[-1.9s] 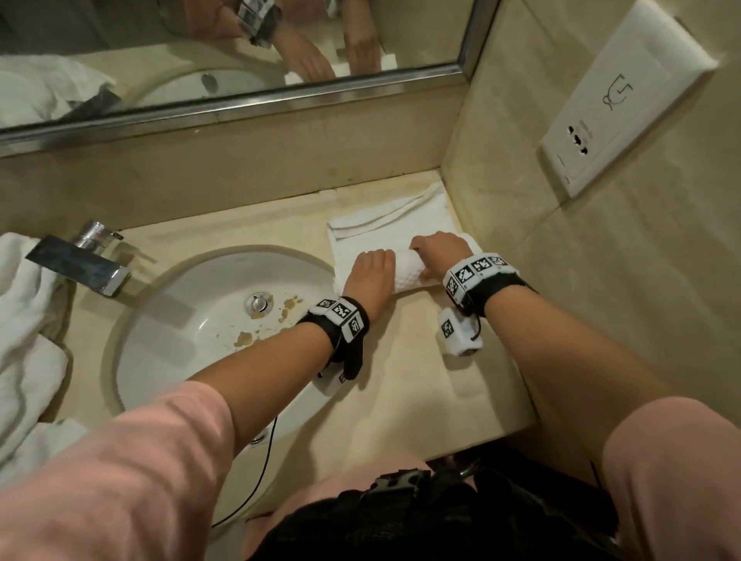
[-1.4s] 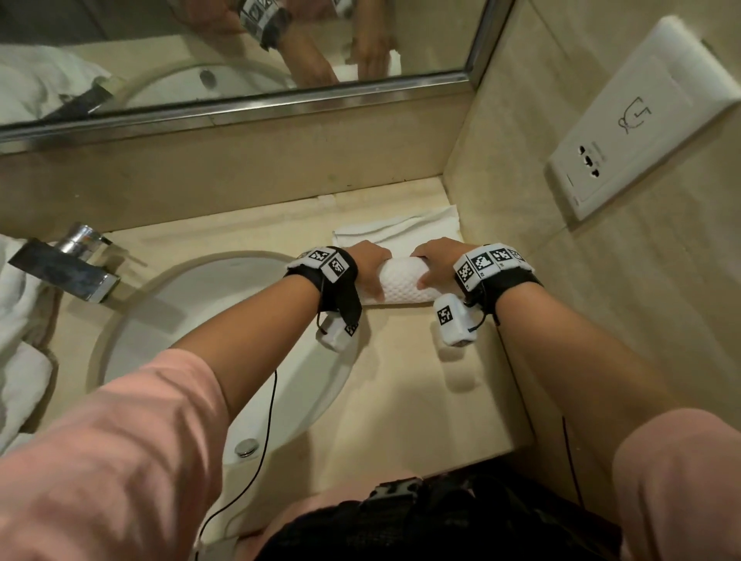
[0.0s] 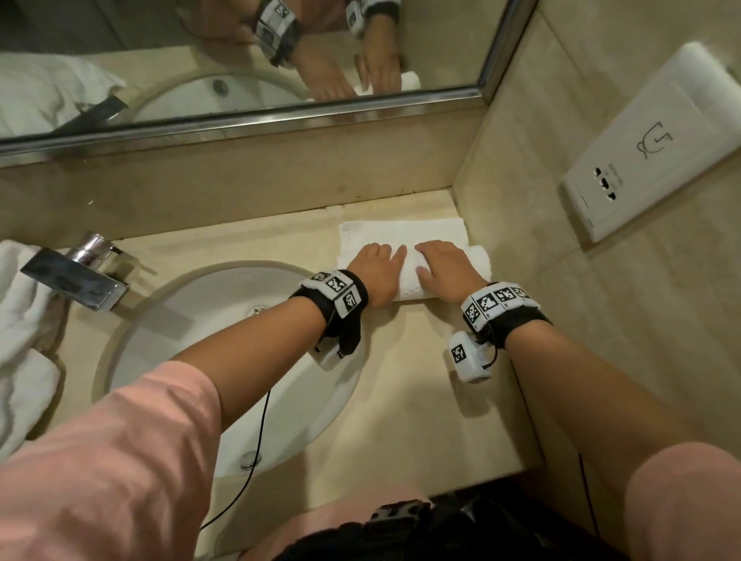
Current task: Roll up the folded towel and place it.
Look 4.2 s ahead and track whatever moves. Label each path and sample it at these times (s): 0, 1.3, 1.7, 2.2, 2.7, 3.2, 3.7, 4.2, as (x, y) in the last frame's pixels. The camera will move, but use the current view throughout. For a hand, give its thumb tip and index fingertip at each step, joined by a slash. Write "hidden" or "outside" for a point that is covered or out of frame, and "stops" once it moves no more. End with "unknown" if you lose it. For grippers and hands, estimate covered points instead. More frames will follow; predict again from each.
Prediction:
white rolled hand towel: (410, 264) (412, 248) (410, 241) (411, 232) (411, 232) (408, 221) (401, 201) (401, 204)
left hand: (398, 281)/(401, 242) (377, 255)/(385, 235) (375, 256)/(388, 216) (378, 253)/(385, 208) (387, 218)/(337, 236) (379, 214)/(370, 228) (376, 190)/(354, 210) (352, 204)/(326, 214)
right hand: (417, 269)/(419, 245) (432, 278)/(434, 227) (428, 259)/(427, 222) (426, 244)/(442, 220) (452, 223)/(450, 234) (440, 201)/(432, 217) (438, 179)/(433, 205) (443, 196)/(442, 203)

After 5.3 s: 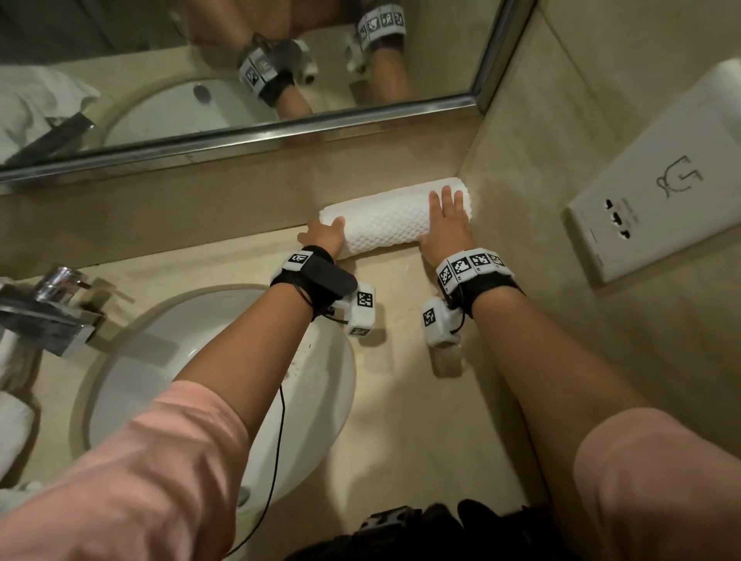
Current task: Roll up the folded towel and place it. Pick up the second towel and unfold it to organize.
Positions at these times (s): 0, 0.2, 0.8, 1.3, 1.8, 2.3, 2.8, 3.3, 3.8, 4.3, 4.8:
white rolled hand towel: (395, 216) (394, 219) (387, 241) stops
white textured towel: (12, 416) (12, 416) (12, 416) (12, 416) (12, 416) outside outside outside outside outside hidden
left hand: (339, 218)/(317, 223) (335, 216)/(320, 229) (329, 245)/(316, 253) (313, 341)/(312, 336) (56, 501)/(69, 485) outside outside outside outside outside unknown
right hand: (432, 234)/(438, 191) (435, 233)/(438, 190) (417, 255)/(423, 235) (375, 339)/(370, 332) (183, 462)/(181, 464) (8, 555)/outside outside/(29, 546) outside unknown

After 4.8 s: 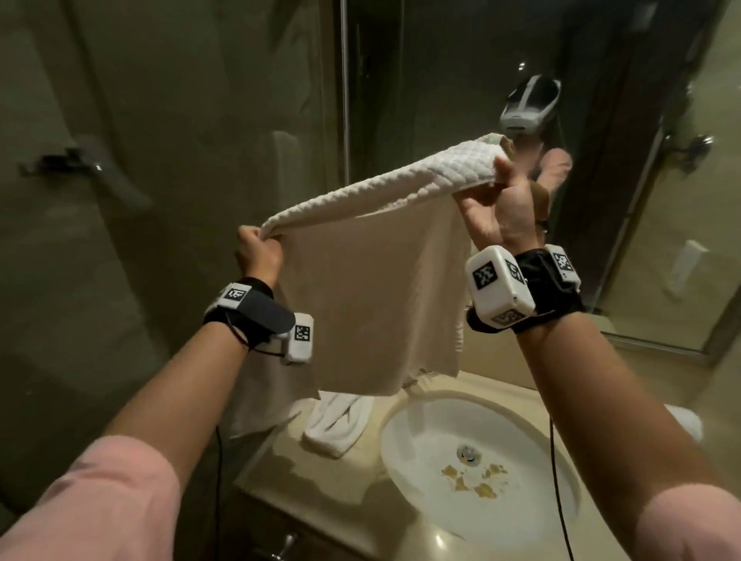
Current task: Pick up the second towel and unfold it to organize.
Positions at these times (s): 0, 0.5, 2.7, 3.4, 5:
white textured towel: (365, 289) (487, 326) outside outside (604, 492)
left hand: (264, 240)/(262, 231) (447, 233)/(455, 228) outside outside (520, 346)/(516, 359)
right hand: (491, 162)/(469, 154) outside/(722, 167) outside unknown

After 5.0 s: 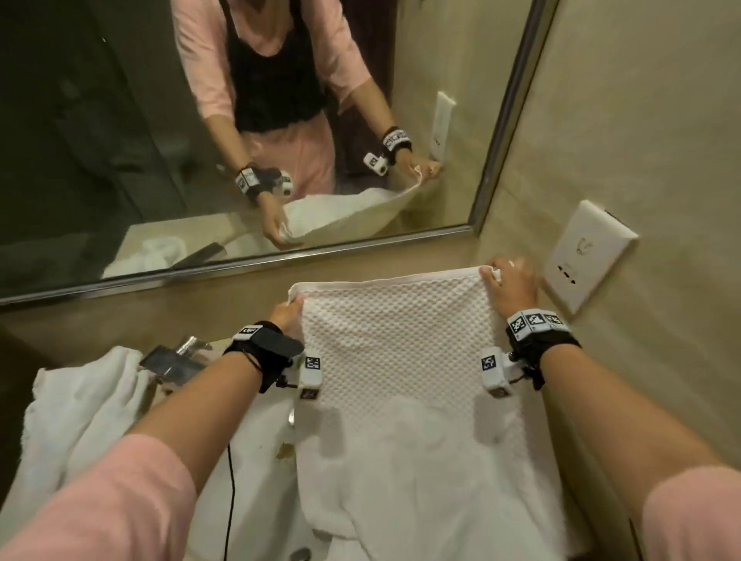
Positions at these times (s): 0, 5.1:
white textured towel: (423, 411) outside
left hand: (304, 294)/(307, 307) outside
right hand: (486, 269)/(489, 269) outside

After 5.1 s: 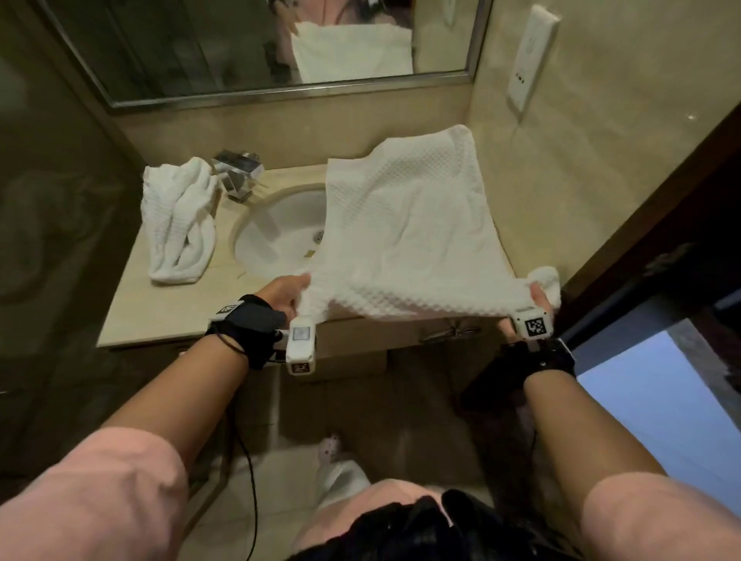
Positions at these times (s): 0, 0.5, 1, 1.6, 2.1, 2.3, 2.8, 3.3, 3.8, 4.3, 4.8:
white textured towel: (405, 231) (414, 261) (411, 264) (409, 259) (431, 259) (429, 266) (426, 263) (451, 254) (455, 242) (455, 238) (447, 243)
left hand: (306, 280)/(312, 291) (316, 344)/(306, 348) (308, 351)/(304, 361) (342, 325)/(335, 321) (384, 300)/(386, 296) (337, 317)/(340, 316) (323, 332)/(325, 333) (478, 314)/(472, 307) (513, 334)/(512, 326) (524, 344)/(520, 328) (484, 336)/(492, 329)
right hand: (520, 272)/(503, 276) (524, 357)/(524, 365) (530, 350)/(540, 368) (523, 348)/(524, 352) (521, 347)/(520, 352) (537, 375)/(532, 379) (529, 360)/(520, 362) (521, 344)/(517, 344) (526, 339)/(514, 334) (525, 348)/(517, 337) (527, 356)/(515, 344)

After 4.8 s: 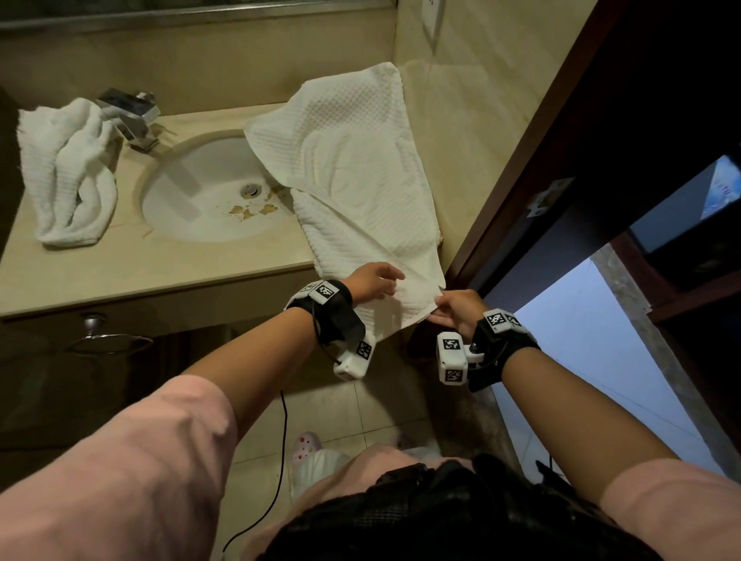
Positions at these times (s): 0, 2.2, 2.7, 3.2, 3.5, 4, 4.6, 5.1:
white textured towel: (357, 191) hidden (329, 151) (370, 182) (377, 193) (377, 195) (376, 193) (366, 187)

